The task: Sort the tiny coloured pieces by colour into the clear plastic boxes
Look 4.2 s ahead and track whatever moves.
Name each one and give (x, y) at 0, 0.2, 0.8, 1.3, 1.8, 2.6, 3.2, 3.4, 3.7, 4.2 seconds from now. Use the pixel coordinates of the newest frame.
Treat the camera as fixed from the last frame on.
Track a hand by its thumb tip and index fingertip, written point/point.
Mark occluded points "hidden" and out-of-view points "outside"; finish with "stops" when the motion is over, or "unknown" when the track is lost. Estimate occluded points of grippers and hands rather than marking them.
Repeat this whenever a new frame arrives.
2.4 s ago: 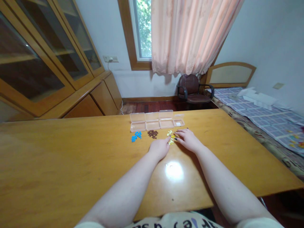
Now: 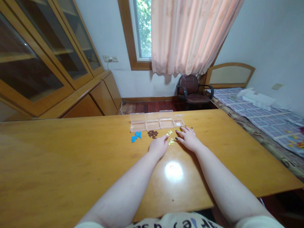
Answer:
left hand: (166, 141)/(168, 137) (169, 144)/(173, 140) (169, 143)/(170, 137) (171, 144)/(171, 139) (173, 146)/(173, 137) (170, 145)/(173, 140) (169, 144)/(172, 141) (169, 145)/(172, 141) (170, 146)/(173, 141) (169, 144)/(171, 138)
right hand: (177, 138)/(176, 132) (179, 136)/(178, 131) (179, 140)/(177, 139) (177, 141)/(175, 138) (177, 142)/(175, 139) (178, 141)/(176, 138) (178, 141)/(177, 136) (179, 139)/(179, 132) (180, 138)/(179, 134) (178, 140)/(177, 136)

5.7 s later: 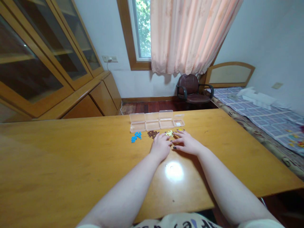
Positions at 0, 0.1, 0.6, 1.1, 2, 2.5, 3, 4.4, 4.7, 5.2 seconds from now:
left hand: (169, 145)/(173, 145) (168, 145)/(172, 144) (168, 144)/(169, 137) (168, 141)/(168, 142) (177, 156)/(170, 142) (178, 158)/(170, 144) (178, 155)/(168, 142) (178, 158)/(168, 143) (178, 156)/(169, 142) (177, 155)/(167, 141)
right hand: (175, 148)/(172, 143) (175, 147)/(173, 142) (178, 145)/(175, 141) (181, 140)/(185, 142) (178, 149)/(175, 139) (182, 142)/(180, 137) (179, 144)/(176, 136) (177, 149)/(172, 142) stops

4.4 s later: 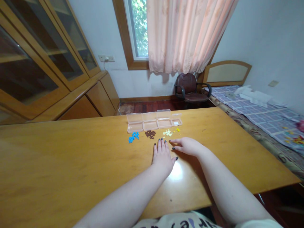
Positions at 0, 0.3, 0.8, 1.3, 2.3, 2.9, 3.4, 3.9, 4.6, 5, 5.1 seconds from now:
left hand: (176, 157)/(166, 142) (176, 156)/(167, 141) (175, 154)/(165, 141) (172, 150)/(165, 137) (173, 153)/(162, 140) (173, 151)/(169, 138) (178, 154)/(172, 140) (172, 151)/(168, 137) (175, 151)/(167, 140) (172, 148)/(167, 137) (172, 147)/(167, 136)
right hand: (174, 148)/(170, 142) (175, 148)/(171, 141) (174, 148)/(171, 142) (173, 147)/(169, 140) (170, 150)/(166, 141) (177, 142)/(176, 135) (177, 141)/(177, 134) (164, 143)/(166, 132) (168, 139)/(173, 130) (170, 140)/(176, 132) (171, 140)/(176, 131)

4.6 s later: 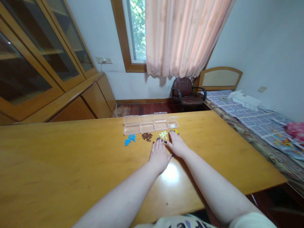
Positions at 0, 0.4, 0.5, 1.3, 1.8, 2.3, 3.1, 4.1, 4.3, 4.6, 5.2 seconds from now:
left hand: (171, 154)/(163, 142) (169, 151)/(163, 139) (168, 150)/(164, 139) (163, 150)/(161, 140) (163, 147)/(162, 138) (167, 149)/(165, 138) (167, 148)/(167, 138) (127, 141)/(125, 140) (126, 140)/(125, 141) (127, 140)/(124, 141) (125, 132)/(124, 135)
right hand: (165, 142)/(169, 133) (167, 143)/(172, 134) (168, 143)/(173, 134) (165, 150)/(165, 144) (163, 147)/(162, 137) (164, 144)/(165, 135) (166, 141)/(165, 134) (132, 144)/(136, 143) (134, 144)/(136, 145) (144, 136)/(147, 138) (154, 135)/(154, 135)

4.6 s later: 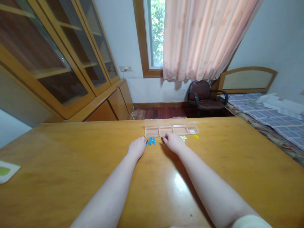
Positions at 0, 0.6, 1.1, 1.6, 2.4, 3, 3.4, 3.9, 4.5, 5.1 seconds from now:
left hand: (146, 141)/(144, 142) (145, 133)/(144, 136) (146, 133)/(146, 134) (145, 144)/(143, 144) (146, 144)/(145, 145) (146, 145)/(145, 144) (145, 143)/(144, 144) (147, 134)/(147, 134) (150, 141)/(151, 139) (152, 141)/(152, 142)
right hand: (163, 139)/(166, 141) (173, 139)/(172, 138) (171, 141)/(169, 142) (170, 142)/(170, 142) (170, 140)/(169, 140) (168, 131)/(167, 129) (172, 137)/(172, 139) (169, 141)/(167, 138) (168, 139)/(168, 141) (169, 139)/(169, 141)

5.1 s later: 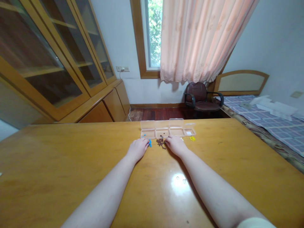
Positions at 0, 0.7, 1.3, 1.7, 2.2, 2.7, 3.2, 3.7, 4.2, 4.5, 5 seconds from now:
left hand: (149, 144)/(149, 145) (143, 138)/(144, 135) (146, 141)/(148, 140) (147, 144)/(147, 145) (145, 145)/(145, 145) (144, 147)/(145, 144) (144, 140)/(145, 139) (144, 140)/(146, 136) (146, 143)/(146, 144) (144, 148)/(144, 148) (145, 150)/(146, 151)
right hand: (166, 142)/(166, 143) (167, 143)/(166, 142) (166, 140)/(165, 141) (169, 138)/(167, 138) (169, 141)/(168, 142) (167, 142)/(167, 143) (167, 141)/(168, 143) (168, 136)/(167, 137) (167, 143)/(166, 144) stops

